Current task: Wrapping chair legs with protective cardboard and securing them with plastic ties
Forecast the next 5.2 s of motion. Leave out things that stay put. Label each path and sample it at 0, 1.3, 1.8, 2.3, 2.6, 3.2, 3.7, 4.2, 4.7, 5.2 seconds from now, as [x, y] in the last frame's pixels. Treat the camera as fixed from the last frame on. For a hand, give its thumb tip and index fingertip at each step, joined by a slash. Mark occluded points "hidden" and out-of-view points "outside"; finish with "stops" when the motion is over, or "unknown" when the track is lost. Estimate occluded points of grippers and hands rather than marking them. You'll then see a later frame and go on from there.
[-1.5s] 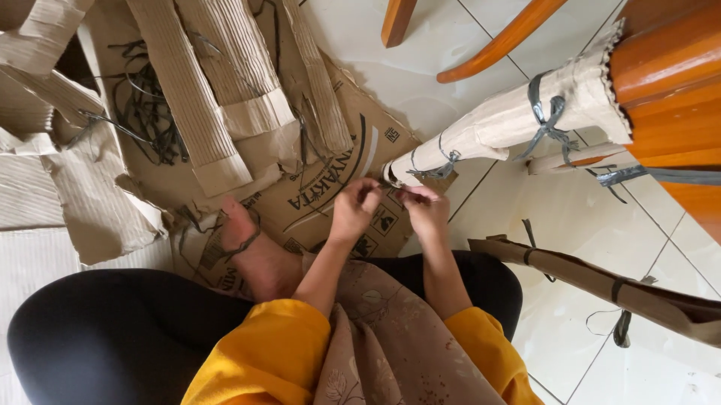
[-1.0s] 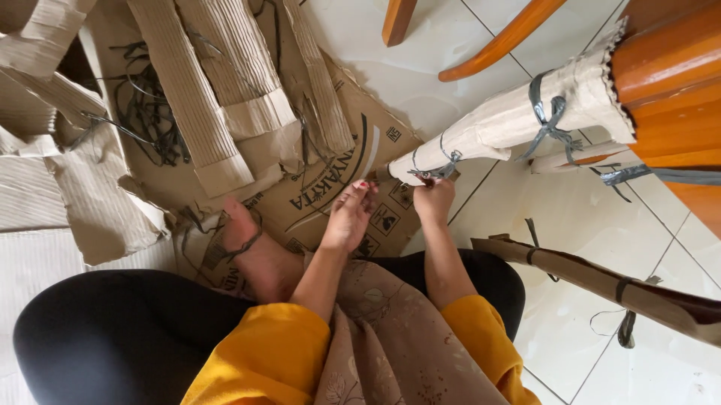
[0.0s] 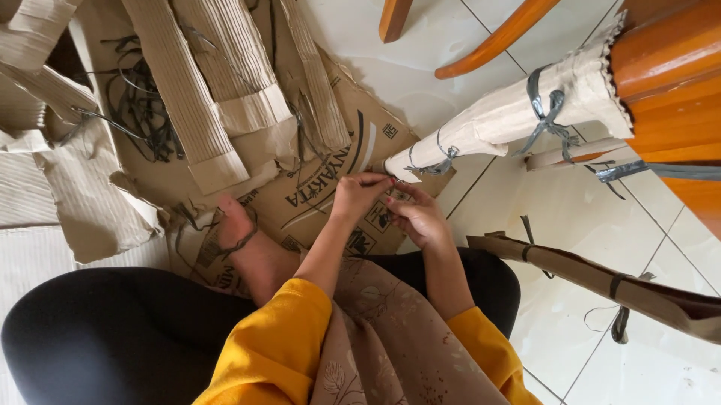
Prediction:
short dark plastic tie: [394, 185] [396, 180] [396, 180] [397, 181] [399, 182] [390, 193] [369, 230] hidden hidden hidden
long gray plastic tie: [234, 246] [234, 246] [234, 246] [234, 246] [234, 246] [234, 246] [234, 246] [234, 246] [242, 253] [397, 199]
left hand: [393, 184]/[388, 180] [385, 184]/[384, 182] [385, 183]/[382, 184] [388, 183]/[389, 178] [390, 182]/[385, 183] [335, 182]/[333, 169] [273, 193]/[273, 174] [321, 295]/[322, 290] [325, 290]/[326, 282] [315, 278]/[322, 267]
right hand: [386, 200]/[395, 188] [393, 187]/[395, 185] [398, 181]/[404, 177] [400, 182]/[407, 174] [405, 185]/[408, 179] [375, 206]/[384, 216] [360, 231]/[368, 229] [251, 210]/[252, 201] [252, 225]/[248, 215] [406, 208]/[412, 200]

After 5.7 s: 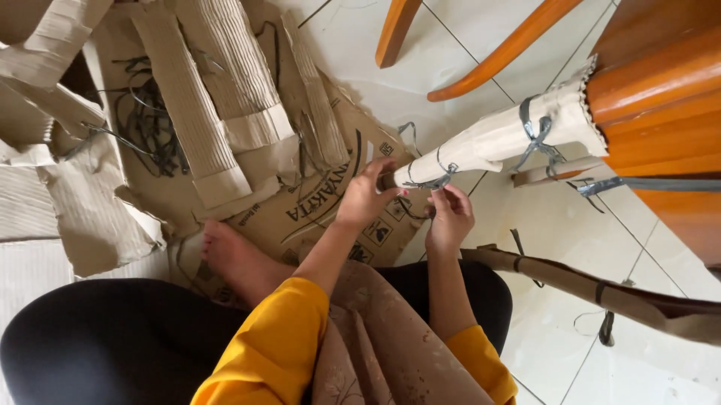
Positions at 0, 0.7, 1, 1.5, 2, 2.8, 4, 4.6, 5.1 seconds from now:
long gray plastic tie: [415, 211] [420, 180] [415, 181] [419, 186] [416, 183] [406, 177] [405, 174] [416, 175] [411, 176]
left hand: [402, 193]/[394, 159] [416, 179]/[408, 155] [394, 177]/[395, 167] [412, 187]/[407, 179] [416, 184]/[412, 176] [404, 185]/[400, 171] [360, 155]/[369, 167] [403, 183]/[405, 179] [411, 183]/[407, 172]
right hand: [435, 188]/[446, 185] [425, 187]/[429, 179] [423, 186]/[427, 179] [422, 193]/[426, 182] [411, 192]/[415, 188] [415, 186]/[422, 182] [425, 173]/[433, 169] [428, 185]/[432, 181] [404, 193]/[404, 185]

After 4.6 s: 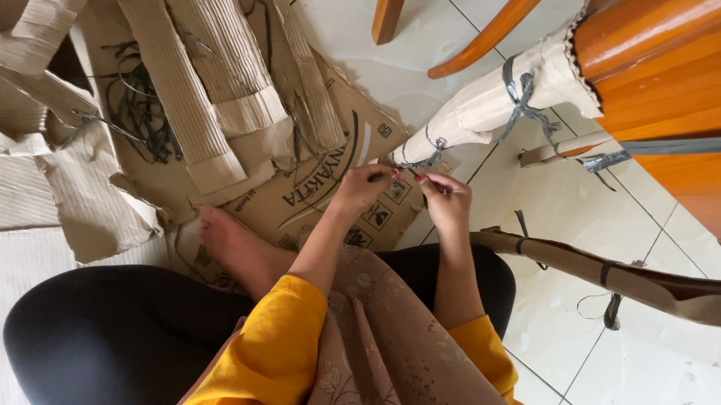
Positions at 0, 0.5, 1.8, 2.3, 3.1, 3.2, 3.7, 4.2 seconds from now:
left hand: [393, 179]/[396, 173] [400, 179]/[396, 167] [392, 185]/[391, 174] [399, 181]/[391, 167] [391, 181]/[392, 174] [387, 181]/[389, 174] [377, 166]/[380, 162] [352, 219]/[350, 204]
right hand: [419, 180]/[423, 175] [393, 189]/[394, 180] [402, 177]/[403, 172] [399, 178]/[403, 177] [403, 179]/[404, 176] [403, 178]/[405, 177] [418, 168]/[421, 166] [432, 194]/[458, 182]

